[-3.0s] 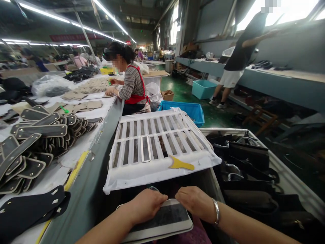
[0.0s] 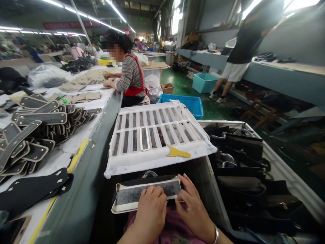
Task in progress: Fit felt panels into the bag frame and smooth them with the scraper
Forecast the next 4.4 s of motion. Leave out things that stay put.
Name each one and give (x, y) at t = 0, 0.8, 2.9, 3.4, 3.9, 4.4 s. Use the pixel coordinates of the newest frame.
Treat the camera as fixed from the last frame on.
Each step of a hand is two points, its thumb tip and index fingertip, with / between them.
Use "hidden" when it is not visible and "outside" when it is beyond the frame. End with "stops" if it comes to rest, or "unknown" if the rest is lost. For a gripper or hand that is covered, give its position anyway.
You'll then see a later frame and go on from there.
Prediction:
black handbag with wrapped handle: (147, 182) (147, 185) (153, 176) (162, 178) stops
gray felt panel with cream edge: (147, 194) (148, 195) (165, 187) (167, 186) (164, 187) (166, 189)
yellow scraper: (177, 152) (177, 152) (176, 150) (194, 189) (187, 181) (188, 187)
left hand: (164, 200)/(165, 206) (141, 205)/(142, 209) (167, 192)/(170, 175) (171, 156)/(184, 175) (174, 160)/(179, 173) (179, 171)/(180, 183)
right hand: (181, 198)/(179, 201) (162, 216)/(153, 202) (176, 149)/(176, 149) (191, 174)/(198, 183) (179, 166)/(183, 173) (178, 172)/(183, 179)

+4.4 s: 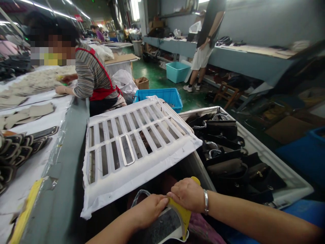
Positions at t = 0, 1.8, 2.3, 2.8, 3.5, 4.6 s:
black handbag with wrapped handle: (150, 217) (135, 231) (131, 227) (124, 226) (130, 238) hidden
gray felt panel with cream edge: (158, 229) outside (132, 243) (124, 240) outside hidden
yellow scraper: (184, 207) (200, 234) (188, 226) (178, 220) (202, 210) (95, 238)
left hand: (171, 198)/(174, 210) (172, 237)/(171, 192) (165, 242)/(169, 193) (164, 230)/(155, 191) outside/(165, 205) unknown
right hand: (169, 194)/(176, 197) (195, 230)/(197, 221) unknown

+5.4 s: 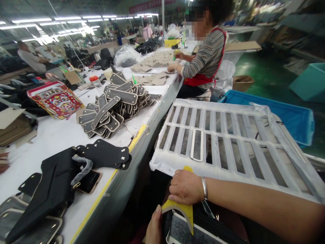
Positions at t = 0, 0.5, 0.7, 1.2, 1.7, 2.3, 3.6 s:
black handbag with wrapped handle: (203, 226) (204, 218) (204, 218) (206, 216) outside outside outside
gray felt panel with cream edge: (196, 235) (194, 230) (195, 230) (196, 228) outside outside outside
yellow scraper: (183, 203) (182, 195) (174, 192) (183, 199) (197, 225) outside outside
right hand: (169, 198)/(177, 192) (169, 195)/(175, 188) (163, 199)/(169, 188) (168, 200)/(175, 193) (184, 207)/(191, 208) outside outside

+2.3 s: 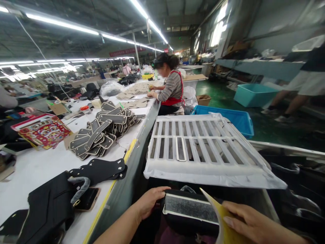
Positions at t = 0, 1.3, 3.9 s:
black handbag with wrapped handle: (190, 218) (203, 222) (209, 220)
gray felt panel with cream edge: (192, 208) (202, 212) (210, 210)
yellow scraper: (224, 222) (189, 236) (184, 223)
left hand: (166, 194)/(171, 189) (160, 192)/(168, 191) (182, 190)/(177, 193)
right hand: (221, 216)/(218, 221) (185, 232)/outside (174, 219)/(169, 233)

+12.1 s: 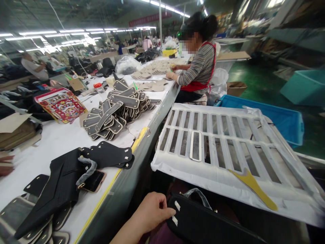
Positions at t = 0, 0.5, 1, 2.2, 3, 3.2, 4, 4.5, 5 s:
black handbag with wrapped handle: (206, 216) (222, 229) (230, 232) (233, 234) (225, 242) (226, 239) (219, 229) outside (205, 236)
black base panel with white tabs: (208, 225) (227, 241) outside outside outside outside (219, 239) (219, 243) (213, 234)
left hand: (171, 212)/(163, 214) (202, 237)/(202, 199) (199, 223)/(211, 211) (220, 231)/(241, 230) outside outside outside/(262, 239) (175, 213)/(167, 203) (172, 216)/(165, 216)

